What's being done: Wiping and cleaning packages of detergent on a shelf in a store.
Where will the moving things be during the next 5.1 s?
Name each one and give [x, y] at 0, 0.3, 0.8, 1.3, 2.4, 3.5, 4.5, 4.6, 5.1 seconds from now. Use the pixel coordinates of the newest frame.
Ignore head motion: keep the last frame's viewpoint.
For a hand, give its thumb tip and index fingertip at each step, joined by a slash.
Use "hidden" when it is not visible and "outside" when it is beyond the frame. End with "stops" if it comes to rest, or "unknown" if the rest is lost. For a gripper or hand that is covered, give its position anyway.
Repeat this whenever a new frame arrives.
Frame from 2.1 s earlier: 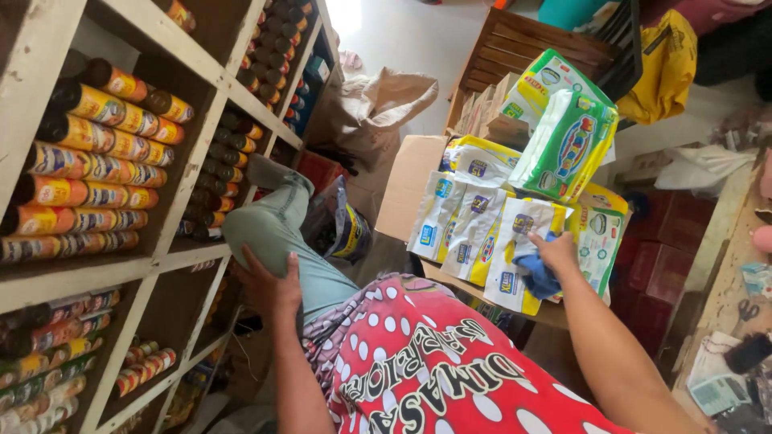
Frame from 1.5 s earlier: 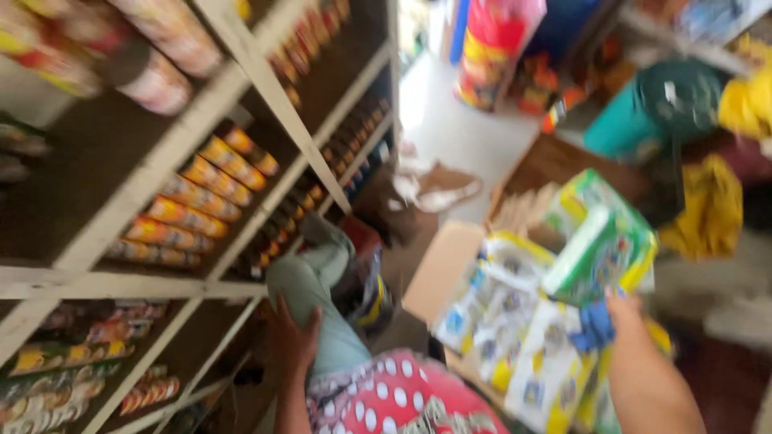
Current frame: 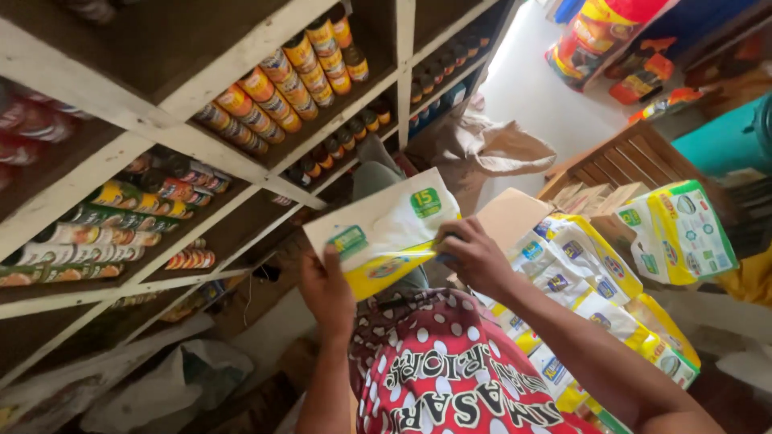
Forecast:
blue cloth: [444, 256] [501, 199] [429, 188] [449, 177] [352, 258] [509, 169] [432, 183] [384, 218] [411, 191]
white, yellow and green plastic pack: [386, 235] [392, 232] [394, 247] [399, 241] [429, 222] [398, 229] [396, 237] [407, 228] [388, 228]
left hand: [329, 247]/[337, 258] [350, 245]/[345, 253] [353, 254]/[355, 271] [352, 252]/[358, 261] [343, 245]/[355, 272] [336, 248]/[344, 275] [345, 229]/[350, 253] [346, 226]/[354, 251] [338, 224]/[347, 248]
right hand: [436, 256]/[436, 251] [557, 182]/[536, 172] [423, 200]/[429, 198] [441, 196]/[443, 190] [362, 262]/[358, 248] [537, 140]/[523, 152] [431, 194]/[435, 186] [391, 232]/[389, 225] [410, 204]/[414, 190]

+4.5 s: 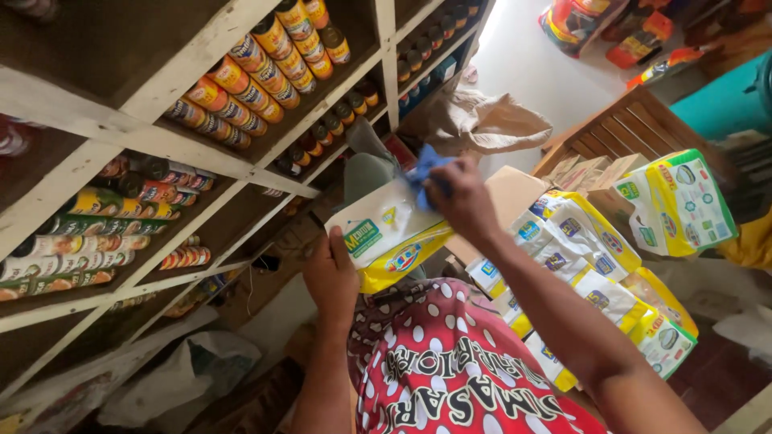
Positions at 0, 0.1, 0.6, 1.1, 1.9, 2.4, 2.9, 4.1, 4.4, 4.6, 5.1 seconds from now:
blue cloth: [427, 175] [379, 217] [406, 186] [364, 215] [397, 145] [329, 186] [380, 129] [379, 93] [376, 111] [374, 97] [321, 175]
white, yellow and green plastic pack: [392, 235] [403, 225] [382, 227] [387, 207] [363, 204] [371, 178] [353, 188] [343, 178] [309, 176] [311, 177] [335, 167]
left hand: [338, 231]/[346, 255] [339, 228]/[349, 253] [331, 228]/[342, 250] [331, 225]/[337, 240] [314, 209]/[320, 215] [306, 197]/[315, 212] [303, 190]/[312, 205] [330, 230]/[342, 238] [334, 233]/[318, 219] [329, 230]/[274, 202] [348, 224]/[335, 209]
right hand: [426, 186]/[430, 178] [387, 231]/[384, 224] [405, 200]/[408, 185] [371, 225]/[367, 211] [397, 158]/[401, 142] [334, 203]/[328, 183] [384, 140]/[385, 128] [382, 115]/[384, 91] [388, 101]/[381, 94] [383, 86]/[374, 82] [338, 183]/[328, 167]

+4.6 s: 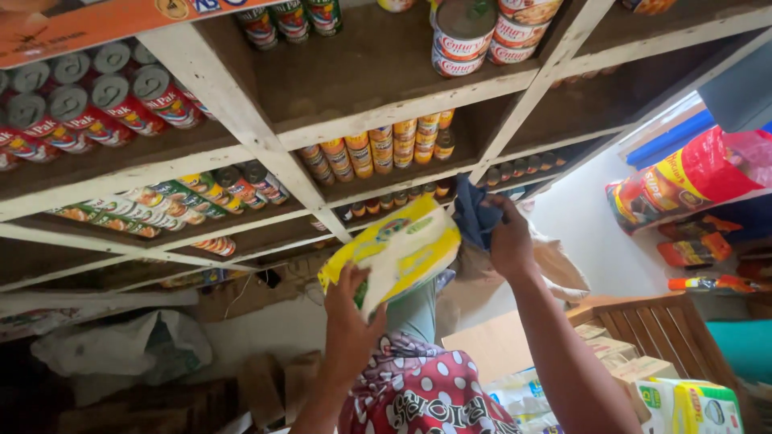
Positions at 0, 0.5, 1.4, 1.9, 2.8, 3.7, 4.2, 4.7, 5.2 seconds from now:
blue cloth: [475, 215] [406, 264] [390, 292] [392, 299] [492, 244] [470, 224] [466, 226] [395, 273] [486, 236]
white, yellow and green plastic pack: [393, 257] [417, 259] [438, 262] [436, 266] [427, 279] [418, 274] [424, 275] [448, 258] [433, 275]
left hand: [383, 310]/[352, 264] [404, 315]/[399, 294] [398, 306]/[365, 275] [378, 299]/[368, 270] [384, 292]/[368, 279] [373, 264]/[371, 271] [380, 269]/[381, 277] [392, 297]/[380, 265] [387, 266]/[384, 261]
right hand: [487, 210]/[482, 203] [416, 277]/[416, 261] [398, 313]/[396, 301] [396, 329]/[393, 312] [499, 241]/[500, 227] [469, 238]/[475, 235] [481, 259]/[473, 227] [404, 309]/[399, 289] [475, 243]/[484, 226]

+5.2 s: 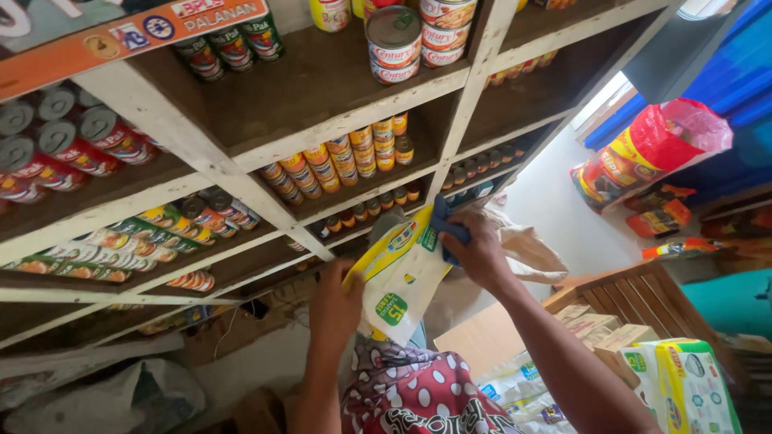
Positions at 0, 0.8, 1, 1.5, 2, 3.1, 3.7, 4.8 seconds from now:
blue cloth: [448, 230] [392, 234] [366, 246] [396, 227] [427, 212] [428, 211] [401, 228] [397, 270]
white, yellow and green plastic pack: [403, 275] [417, 249] [423, 245] [428, 232] [402, 264] [405, 271] [405, 270] [411, 257]
left hand: [357, 273]/[354, 269] [398, 244]/[385, 237] [371, 229]/[377, 223] [383, 247]/[384, 238] [372, 238]/[369, 237] [377, 238]/[372, 244] stops
right hand: [438, 238]/[445, 222] [399, 255]/[400, 229] [377, 275]/[365, 254] [399, 255]/[392, 236] [447, 213]/[446, 205] [427, 223]/[428, 203] [421, 242]/[414, 238] [405, 272]/[402, 264]

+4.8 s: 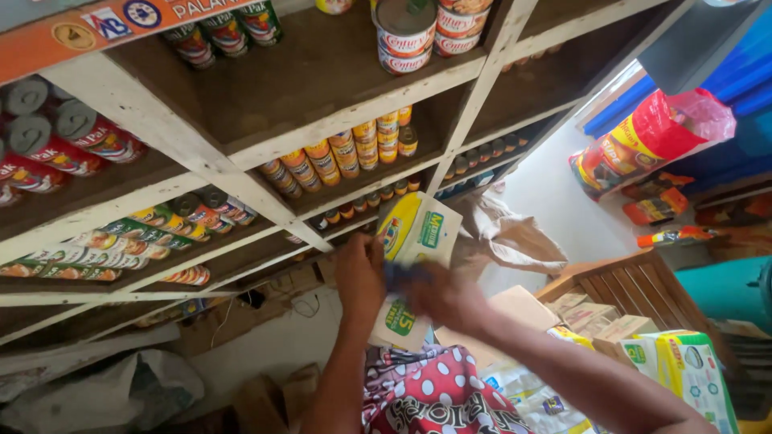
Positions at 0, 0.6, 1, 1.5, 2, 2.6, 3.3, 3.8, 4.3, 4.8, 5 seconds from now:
blue cloth: [403, 277] [394, 282] [419, 225] [436, 220] [393, 241] [412, 217] [376, 289] [375, 281] [381, 271] [394, 251] [387, 279]
white, yellow and green plastic pack: [416, 263] [416, 262] [403, 270] [395, 268] [404, 278] [406, 278] [420, 261] [421, 257] [418, 261] [419, 272] [419, 274]
left hand: [381, 239]/[376, 249] [386, 258]/[375, 261] [381, 251]/[373, 260] [388, 298]/[334, 271] [400, 324]/[347, 298] [405, 322]/[355, 295] [411, 315]/[360, 290] [405, 314]/[360, 288] [412, 313]/[356, 290] [408, 317]/[359, 290] [406, 324]/[358, 298]
right hand: [411, 281]/[408, 270] [409, 302]/[398, 294] [434, 247]/[434, 248] [449, 230]/[441, 213] [411, 258]/[402, 238] [415, 231]/[411, 216] [389, 319]/[374, 288] [388, 304]/[377, 283] [397, 290]/[390, 276] [402, 273]/[398, 254] [399, 289]/[395, 273]

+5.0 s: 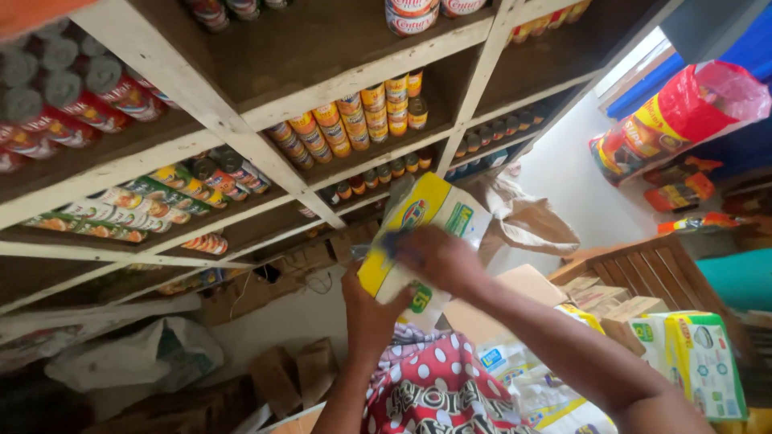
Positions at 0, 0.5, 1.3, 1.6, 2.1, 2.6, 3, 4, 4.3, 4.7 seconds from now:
blue cloth: [393, 247] [456, 247] [448, 284] [379, 280] [343, 234] [293, 261] [306, 249] [324, 268] [335, 249] [299, 289]
white, yellow and green plastic pack: [425, 245] [398, 298] [380, 342] [324, 343] [310, 304] [285, 316] [286, 310] [281, 309] [312, 299] [299, 340]
left hand: [411, 292]/[365, 266] [384, 346]/[352, 314] [369, 389]/[315, 354] [310, 382]/[267, 366] [296, 334]/[258, 326] [264, 345]/[235, 331] [257, 345]/[238, 330] [256, 345]/[232, 328] [309, 403]/[289, 365] [255, 355]/[240, 290]
right hand: [405, 256]/[401, 242] [461, 227]/[450, 230] [441, 264]/[435, 261] [371, 258]/[370, 263] [344, 221]/[352, 216] [293, 268]/[298, 256] [310, 255]/[314, 242] [326, 257]/[329, 244] [341, 251]/[344, 242] [293, 281]/[291, 268]

